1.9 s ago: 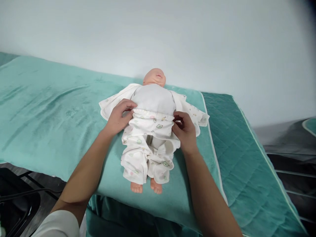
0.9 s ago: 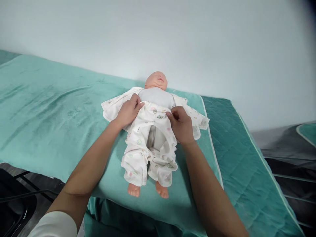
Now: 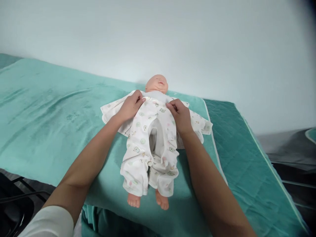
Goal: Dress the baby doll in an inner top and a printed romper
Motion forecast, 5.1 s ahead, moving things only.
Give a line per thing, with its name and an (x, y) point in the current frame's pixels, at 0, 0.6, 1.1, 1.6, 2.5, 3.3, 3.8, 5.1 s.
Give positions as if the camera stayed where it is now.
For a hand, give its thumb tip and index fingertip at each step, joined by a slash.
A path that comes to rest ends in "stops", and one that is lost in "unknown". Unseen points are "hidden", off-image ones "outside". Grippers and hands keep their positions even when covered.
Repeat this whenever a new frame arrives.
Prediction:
left hand: (144, 99)/(140, 102) (146, 97)/(143, 100) (140, 94)/(137, 98) (139, 105)/(136, 107) (136, 120)/(134, 117) (137, 121)/(135, 118) (135, 117)/(132, 116) (142, 114)/(140, 111)
right hand: (166, 104)/(169, 109) (161, 106)/(169, 113) (165, 97)/(171, 106) (171, 110)/(174, 115) (170, 125)/(172, 126) (168, 124)/(169, 125) (166, 122)/(171, 124) (165, 118)/(166, 114)

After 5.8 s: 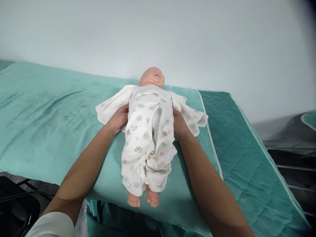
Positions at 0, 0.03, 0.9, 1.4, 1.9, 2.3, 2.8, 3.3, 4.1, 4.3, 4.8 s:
printed white baby pants: (149, 137) (149, 137) (147, 138) (147, 138) (147, 136) (146, 134) (145, 136) (145, 134) (145, 138) (142, 138) (140, 148)
left hand: (139, 115)/(141, 109) (139, 114)/(141, 109) (139, 112)/(137, 113) (137, 108)/(136, 111) unknown
right hand: (158, 113)/(159, 110) (159, 112)/(159, 110) (159, 111)/(159, 110) (161, 112)/(159, 111) (162, 110)/(160, 107) (157, 113)/(159, 104) (165, 98)/(163, 98) (151, 90)/(154, 96) (165, 116)/(162, 106) (150, 170)/(146, 161) (134, 186)/(128, 182)

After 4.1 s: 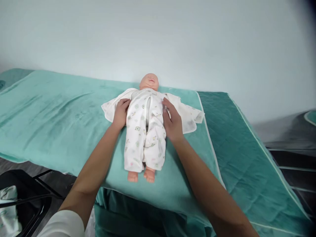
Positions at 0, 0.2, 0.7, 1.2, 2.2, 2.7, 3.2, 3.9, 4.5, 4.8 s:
baby doll: (147, 112) (147, 112) (147, 112) (147, 112) (147, 112) (145, 113) (146, 119) stops
printed white baby pants: (146, 130) (143, 132) (141, 137) (142, 137) (144, 137) (142, 133) (142, 137) (144, 142) stops
printed white baby shirt: (177, 107) (177, 107) (177, 107) (177, 107) (177, 107) (177, 107) (177, 107) (172, 117) (153, 114) (148, 110)
left hand: (130, 107)/(134, 103) (128, 118)/(131, 115) (126, 119)/(129, 117) (126, 119)/(129, 119) (132, 129)/(137, 125) (136, 130)/(139, 123) (125, 130)/(127, 132) (111, 119)/(109, 113) (110, 118)/(109, 117) (123, 117)/(125, 116)
right hand: (163, 112)/(160, 104) (149, 156)/(146, 148) (136, 171)/(131, 168) (158, 173)/(153, 163) (163, 137)/(157, 134) (154, 130)/(149, 125) (155, 136)/(153, 134) (185, 124)/(189, 123) (145, 134)/(145, 134) (159, 91)/(160, 97)

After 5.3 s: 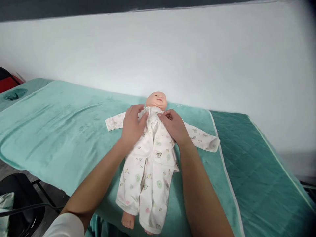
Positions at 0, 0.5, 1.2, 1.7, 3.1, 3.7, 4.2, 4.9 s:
left hand: (146, 114)/(146, 110) (157, 107)/(157, 109) (155, 109)/(156, 110) (158, 109)/(157, 108) (149, 113)/(152, 108) (151, 115)/(155, 115) (152, 113)/(156, 115) (154, 111)/(153, 114)
right hand: (158, 114)/(162, 118) (160, 115)/(161, 119) (161, 111)/(157, 110) (157, 113)/(157, 110) (160, 115)/(158, 111) (161, 117)/(158, 115) (161, 116)/(158, 115) (161, 116)/(156, 118)

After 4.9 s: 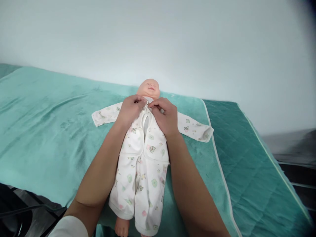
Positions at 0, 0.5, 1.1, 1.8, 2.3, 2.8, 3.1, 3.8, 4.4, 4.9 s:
left hand: (146, 101)/(146, 105) (147, 103)/(148, 100) (145, 104)/(147, 101) (139, 109)/(146, 105) (143, 116)/(146, 116) (147, 111)/(149, 113) (146, 113)/(148, 113) (147, 114)/(147, 111) (146, 101)/(149, 102) (144, 100)/(146, 101)
right hand: (155, 107)/(149, 110) (157, 106)/(150, 107) (157, 105)/(150, 105) (155, 115)/(147, 110) (146, 117)/(151, 119) (153, 113)/(154, 115) (150, 116)/(151, 113) (146, 121)/(148, 114) (150, 109)/(153, 108) (147, 102)/(151, 106)

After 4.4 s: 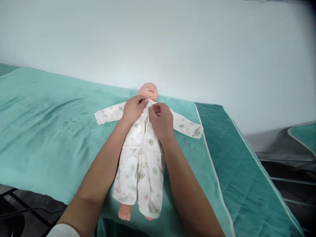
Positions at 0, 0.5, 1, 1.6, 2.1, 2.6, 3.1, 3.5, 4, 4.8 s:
left hand: (147, 101)/(149, 102) (144, 100)/(146, 101) (148, 101)/(148, 100) (148, 101)/(149, 101) (148, 102)/(149, 99) (145, 103)/(148, 101) (147, 102)/(148, 102) (145, 102)/(149, 100) (142, 114)/(143, 116) (145, 127)/(147, 129)
right hand: (151, 108)/(153, 107) (147, 102)/(151, 106) (153, 100)/(151, 100) (151, 101)/(149, 100) (147, 107)/(149, 103) (152, 104)/(151, 102) (152, 103)/(151, 102) (152, 103)/(151, 101) (152, 122)/(153, 123) (151, 131)/(155, 135)

